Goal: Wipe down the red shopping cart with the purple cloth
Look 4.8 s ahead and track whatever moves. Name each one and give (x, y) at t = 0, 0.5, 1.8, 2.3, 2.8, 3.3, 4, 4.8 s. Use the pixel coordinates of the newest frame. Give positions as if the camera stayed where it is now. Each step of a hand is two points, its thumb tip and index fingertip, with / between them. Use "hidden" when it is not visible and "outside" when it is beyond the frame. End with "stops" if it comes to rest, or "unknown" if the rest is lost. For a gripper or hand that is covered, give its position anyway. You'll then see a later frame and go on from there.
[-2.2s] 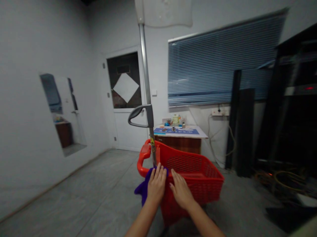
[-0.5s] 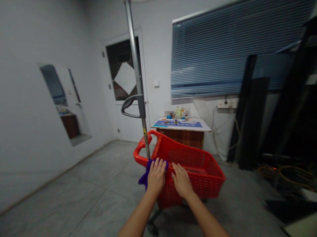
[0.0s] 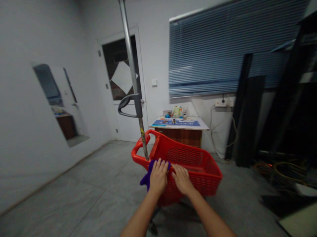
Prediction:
purple cloth: (150, 174) (148, 174) (148, 175) (150, 175) (150, 173) (154, 175) (158, 176) (153, 175)
left hand: (164, 170)/(168, 162) (162, 170)/(165, 161) (162, 170)/(165, 163) (165, 170)/(167, 164) (163, 170)/(166, 163) (168, 172)/(171, 165) (171, 173)/(174, 167) (167, 173)/(170, 165)
right hand: (174, 173)/(171, 165) (174, 174)/(171, 164) (176, 176)/(174, 167) (178, 177)/(175, 168) (176, 177)/(174, 168) (182, 178)/(179, 169) stops

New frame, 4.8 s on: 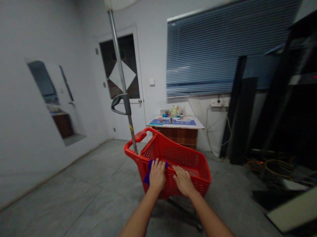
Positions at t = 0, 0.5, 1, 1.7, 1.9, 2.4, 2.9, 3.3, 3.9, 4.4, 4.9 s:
purple cloth: (150, 172) (150, 171) (150, 172) (150, 170) (149, 170) (152, 172) (154, 172) (156, 173) stops
left hand: (162, 170)/(165, 162) (161, 170)/(165, 162) (161, 171)/(165, 163) (162, 169)/(166, 163) (161, 169)/(164, 162) (165, 169)/(167, 164) (167, 171)/(169, 165) (169, 171)/(171, 166) stops
right hand: (175, 176)/(173, 167) (175, 175)/(172, 167) (175, 175)/(172, 167) (178, 176)/(175, 166) (183, 178)/(181, 170) (181, 179)/(178, 170) (182, 179)/(178, 170) (181, 178)/(178, 170) (181, 179)/(178, 170) (190, 182)/(187, 172) (189, 182)/(186, 173)

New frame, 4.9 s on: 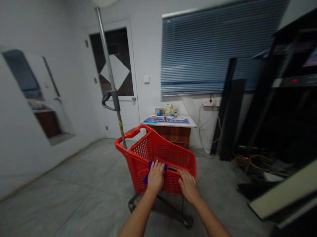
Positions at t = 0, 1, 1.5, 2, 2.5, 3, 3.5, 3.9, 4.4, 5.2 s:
red shopping cart: (157, 159) (157, 160) (156, 160) (155, 160) (154, 160) (154, 160) (153, 161) (152, 158) (152, 157) (153, 154)
purple cloth: (149, 171) (151, 172) (154, 172) (158, 180) (159, 179) (159, 178) (159, 183) (154, 178) (154, 180) (155, 176)
left hand: (162, 170)/(165, 164) (165, 171)/(167, 165) (165, 173)/(169, 166) (160, 171)/(163, 165) (160, 172)/(164, 165) (159, 172)/(163, 165) (159, 176)/(164, 169) (155, 177)/(159, 170) (155, 180)/(160, 173) (156, 175)/(160, 169)
right hand: (180, 179)/(178, 170) (179, 180)/(177, 169) (180, 184)/(178, 172) (175, 187)/(172, 174) (175, 189)/(173, 175) (174, 189)/(172, 176) (171, 194)/(171, 179) (159, 193)/(161, 179) (163, 192)/(163, 178) (167, 189)/(165, 174)

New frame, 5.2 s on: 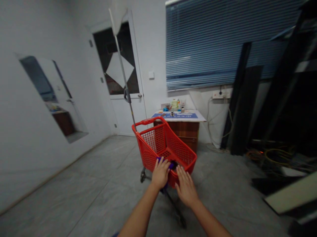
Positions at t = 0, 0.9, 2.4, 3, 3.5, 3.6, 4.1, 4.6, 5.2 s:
purple cloth: (166, 170) (169, 165) (169, 172) (167, 171) (158, 168) (159, 170) (161, 170) (154, 173) (155, 172)
left hand: (168, 168)/(170, 163) (170, 166)/(173, 160) (171, 170)/(175, 164) (168, 170)/(172, 164) (160, 170)/(164, 164) (160, 171)/(164, 165) (164, 171)/(167, 165) (166, 169)/(169, 163) (167, 172)/(170, 164)
right hand: (178, 182)/(176, 168) (176, 177)/(176, 164) (179, 177)/(178, 164) (181, 171)/(182, 161) (171, 175)/(174, 163) (171, 174)/(173, 162) (174, 172)/(174, 162) (175, 177)/(174, 161) (174, 170)/(174, 161)

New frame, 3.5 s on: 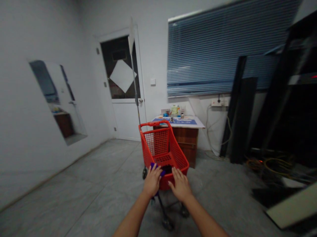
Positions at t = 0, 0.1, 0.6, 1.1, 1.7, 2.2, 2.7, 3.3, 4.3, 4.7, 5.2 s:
red shopping cart: (162, 154) (163, 154) (163, 154) (162, 152) (162, 152) (161, 152) (161, 152) (165, 153) (165, 152) (167, 154) (171, 154)
purple cloth: (157, 173) (157, 175) (160, 176) (153, 178) (154, 178) (154, 177) (154, 179) (152, 175) (149, 174) (149, 175) (153, 176)
left hand: (158, 176)/(163, 170) (159, 177)/(163, 171) (163, 177)/(165, 170) (165, 175)/(168, 169) (165, 178)/(168, 170) (166, 176)/(168, 168) (164, 177)/(167, 168) (160, 175)/(164, 167) (156, 173)/(160, 166) (157, 174)/(160, 168) (162, 174)/(165, 167)
right hand: (170, 181)/(173, 169) (169, 181)/(172, 168) (172, 179)/(173, 168) (174, 183)/(173, 167) (173, 176)/(173, 167) (172, 174)/(171, 165) (172, 175)/(172, 166) (169, 176)/(169, 167) (168, 176)/(169, 168) (168, 180)/(168, 170) (170, 182)/(171, 171)

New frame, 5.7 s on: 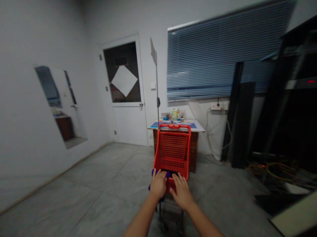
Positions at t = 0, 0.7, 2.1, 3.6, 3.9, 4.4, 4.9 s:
purple cloth: (156, 181) (163, 185) (156, 181) (154, 183) (158, 188) (160, 185) (152, 186)
left hand: (164, 178)/(167, 172) (166, 179)/(170, 172) (162, 179)/(165, 173) (163, 178)/(165, 173) (161, 178)/(164, 172) (163, 180)/(167, 174) (155, 177)/(159, 174)
right hand: (169, 187)/(172, 175) (173, 187)/(175, 174) (169, 187)/(171, 176) (171, 184)/(170, 173) (174, 184)/(172, 174) (175, 184)/(174, 177) (168, 186)/(167, 175)

